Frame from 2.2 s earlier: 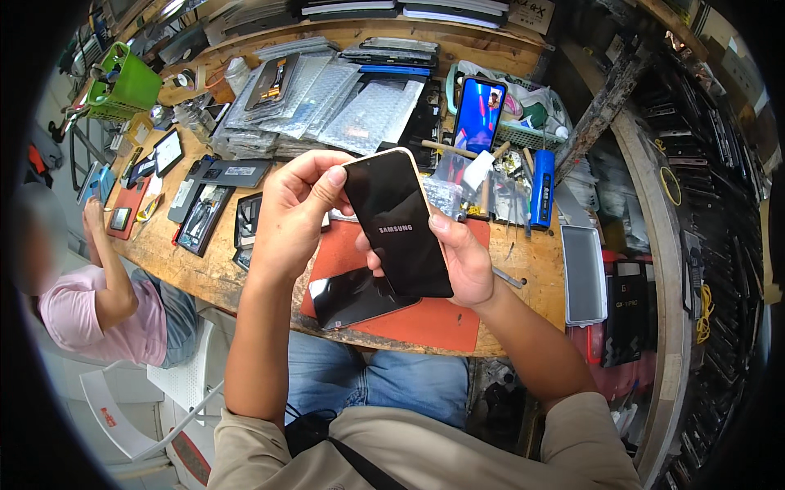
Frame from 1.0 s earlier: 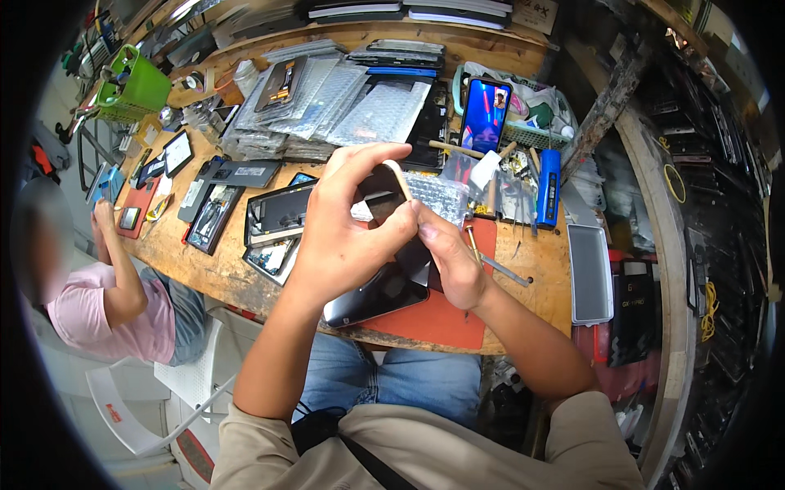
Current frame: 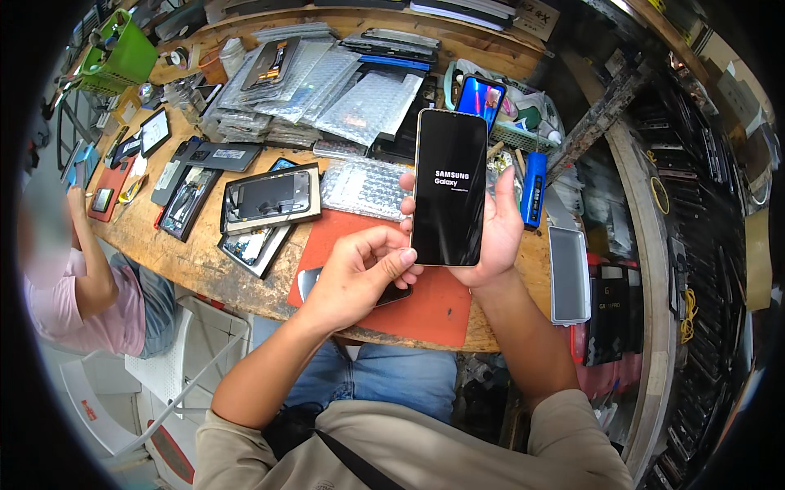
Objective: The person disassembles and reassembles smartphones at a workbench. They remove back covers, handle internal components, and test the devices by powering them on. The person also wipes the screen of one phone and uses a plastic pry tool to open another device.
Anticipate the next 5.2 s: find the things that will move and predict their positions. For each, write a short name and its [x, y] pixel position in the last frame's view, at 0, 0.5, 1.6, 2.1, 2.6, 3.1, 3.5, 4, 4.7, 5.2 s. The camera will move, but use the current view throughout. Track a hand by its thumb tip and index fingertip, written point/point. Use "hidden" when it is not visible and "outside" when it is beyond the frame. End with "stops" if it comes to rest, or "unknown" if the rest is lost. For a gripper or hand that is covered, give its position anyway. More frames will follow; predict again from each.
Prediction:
Samsung Galaxy phone with gold frame: [449, 189] [462, 180] [437, 202] [424, 211] [410, 217] [411, 219] [381, 206] [342, 178] [379, 276] [393, 267]
left hand: [413, 251]/[417, 255] [462, 259]/[418, 228] [411, 211]/[393, 234] [389, 165]/[384, 167] [363, 179]/[360, 200] [347, 103]/[363, 113] [347, 156]/[355, 145] [298, 138]/[305, 122] [370, 250]/[374, 226] [386, 244]/[387, 217]
right hand: [515, 165]/[427, 150] [515, 170]/[439, 156] [432, 218]/[422, 180] [422, 226]/[410, 186] [407, 231]/[394, 198] [412, 236]/[397, 200] [400, 228]/[387, 205] [415, 218]/[415, 239] [404, 208]/[392, 237] [424, 195]/[411, 235]

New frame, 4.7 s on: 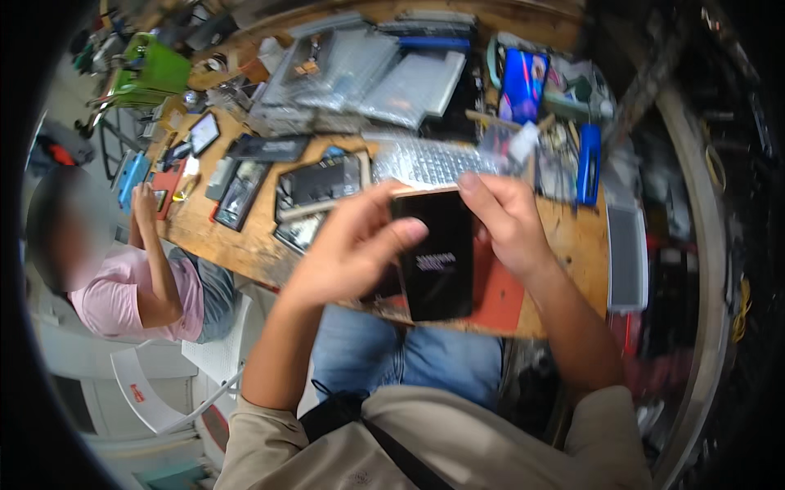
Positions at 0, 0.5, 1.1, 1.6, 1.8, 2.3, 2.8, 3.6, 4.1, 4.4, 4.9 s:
Samsung Galaxy phone with gold frame: [435, 254] [450, 242] [479, 253] [409, 168] [410, 174] [412, 166] [406, 178] [261, 187] [251, 168] [191, 173] [198, 168]
left hand: [426, 226]/[431, 203] [442, 219]/[443, 193] [474, 226]/[474, 211] [381, 112]/[388, 110] [373, 119]/[390, 117] [408, 224]/[406, 176] [406, 248]/[405, 201] [273, 240]/[276, 197] [265, 206]/[265, 180] [198, 182]/[200, 183] [196, 177]/[191, 183]
right hand: [461, 184]/[450, 214] [480, 170]/[467, 211] [461, 189]/[485, 216] [458, 217]/[434, 201] [456, 248]/[427, 207] [458, 235]/[433, 192] [461, 226]/[430, 194] [469, 205]/[471, 215] [477, 198]/[480, 208] [470, 198]/[476, 207] [488, 192]/[499, 205]

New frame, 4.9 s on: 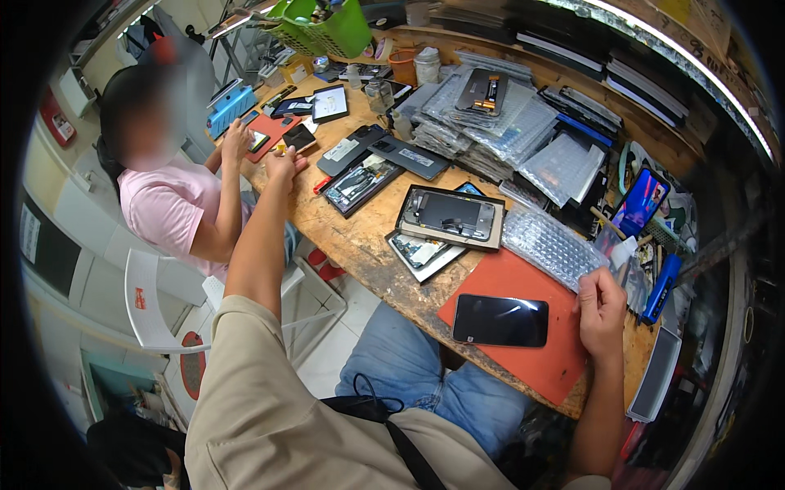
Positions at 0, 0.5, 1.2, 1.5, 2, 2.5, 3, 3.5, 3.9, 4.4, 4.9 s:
clear plastic bag: [616, 256] [616, 256] [616, 256] [616, 256] [616, 256] [616, 256] [600, 255] [492, 315] [242, 244] hidden hidden
small white wipe: [624, 251] [624, 251] [624, 251] [624, 251] [624, 251] [624, 251] [624, 251] [624, 251] [624, 251] [666, 247] [640, 269]
left hand: [292, 145]/[283, 148] [324, 234]/[330, 233] [448, 346]/[485, 281] [447, 346]/[481, 278] [436, 344]/[473, 280] [426, 341]/[456, 276] [433, 342]/[463, 281] [465, 345]/[484, 300] [231, 251]/[244, 258] [327, 335]/[327, 346] [331, 333]/[327, 334]
right hand: [578, 281]/[582, 295] [596, 270]/[597, 294] [566, 289]/[571, 288] [558, 318]/[551, 307] [502, 328]/[536, 304] [544, 299]/[550, 291] [605, 291]/[609, 266] [501, 326]/[500, 317] [578, 270]/[586, 284] [653, 261]/[664, 250] [631, 269]/[629, 274]

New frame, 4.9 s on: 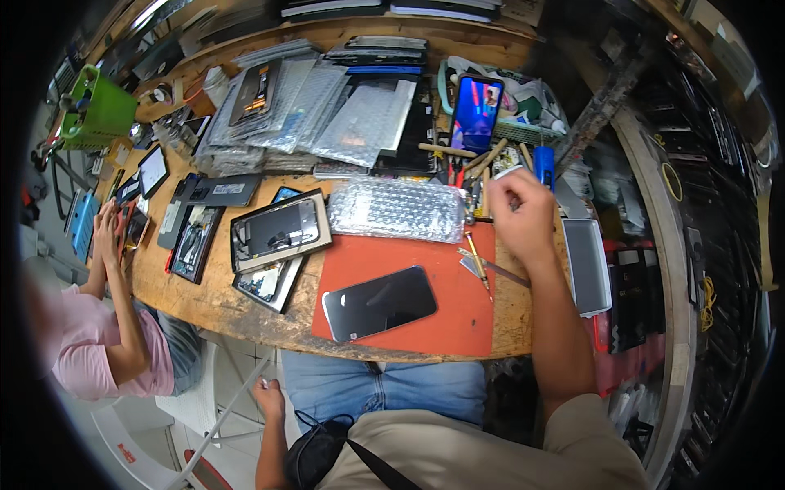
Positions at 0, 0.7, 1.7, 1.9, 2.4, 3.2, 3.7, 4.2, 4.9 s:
left hand: [273, 382]/[271, 385] [218, 275]/[222, 276] [353, 349]/[340, 287] [351, 348]/[336, 290] stops
right hand: [494, 184]/[494, 189] [449, 207]/[458, 211] [471, 182]/[475, 194] [471, 154]/[476, 153] [493, 154]/[496, 152] [472, 160]/[471, 156] [460, 130]/[461, 118] [482, 138]/[483, 130] [498, 133]/[497, 129]

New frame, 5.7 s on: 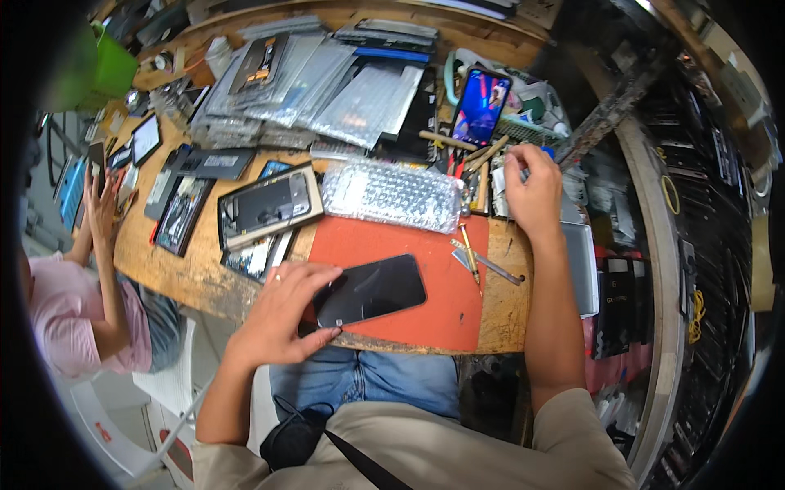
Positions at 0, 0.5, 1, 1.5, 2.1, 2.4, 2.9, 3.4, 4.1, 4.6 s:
left hand: [332, 334]/[334, 272] [336, 337]/[333, 268] [341, 331]/[332, 253] [334, 330]/[312, 245] [335, 333]/[320, 251] [338, 336]/[329, 247] [325, 335]/[306, 249] [319, 336]/[313, 247] [318, 341]/[315, 264] [269, 281]/[271, 271]
right hand: [509, 157]/[509, 156] [419, 232]/[425, 171] [439, 223]/[444, 162] [438, 269]/[419, 243] [444, 284]/[409, 255] [439, 279]/[410, 240] [431, 313]/[395, 266] [429, 314]/[389, 267] [420, 313]/[389, 270] [402, 258]/[391, 247]

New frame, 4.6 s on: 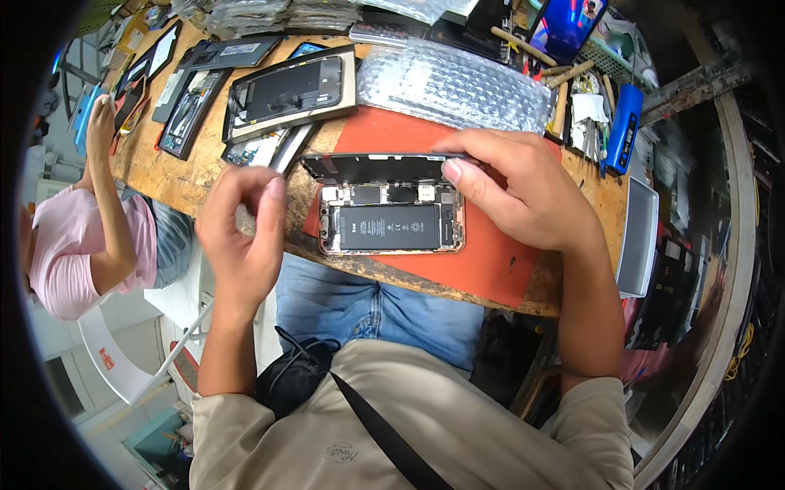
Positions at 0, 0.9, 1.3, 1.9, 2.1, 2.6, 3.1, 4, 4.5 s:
left hand: [277, 184]/[281, 172] [404, 254]/[415, 210] [380, 236]/[386, 192] [388, 230]/[378, 214] [374, 236]/[370, 229] [344, 261]/[359, 179] [346, 267]/[364, 191] [342, 275]/[353, 198] [341, 274]/[358, 198]
right hand: [454, 173]/[441, 157] [454, 170]/[447, 160] [449, 171]/[443, 158] [445, 180]/[439, 172] [443, 190]/[437, 169] [456, 253]/[420, 182] [462, 257]/[423, 177] [543, 86]/[545, 89] [542, 88]/[545, 88]

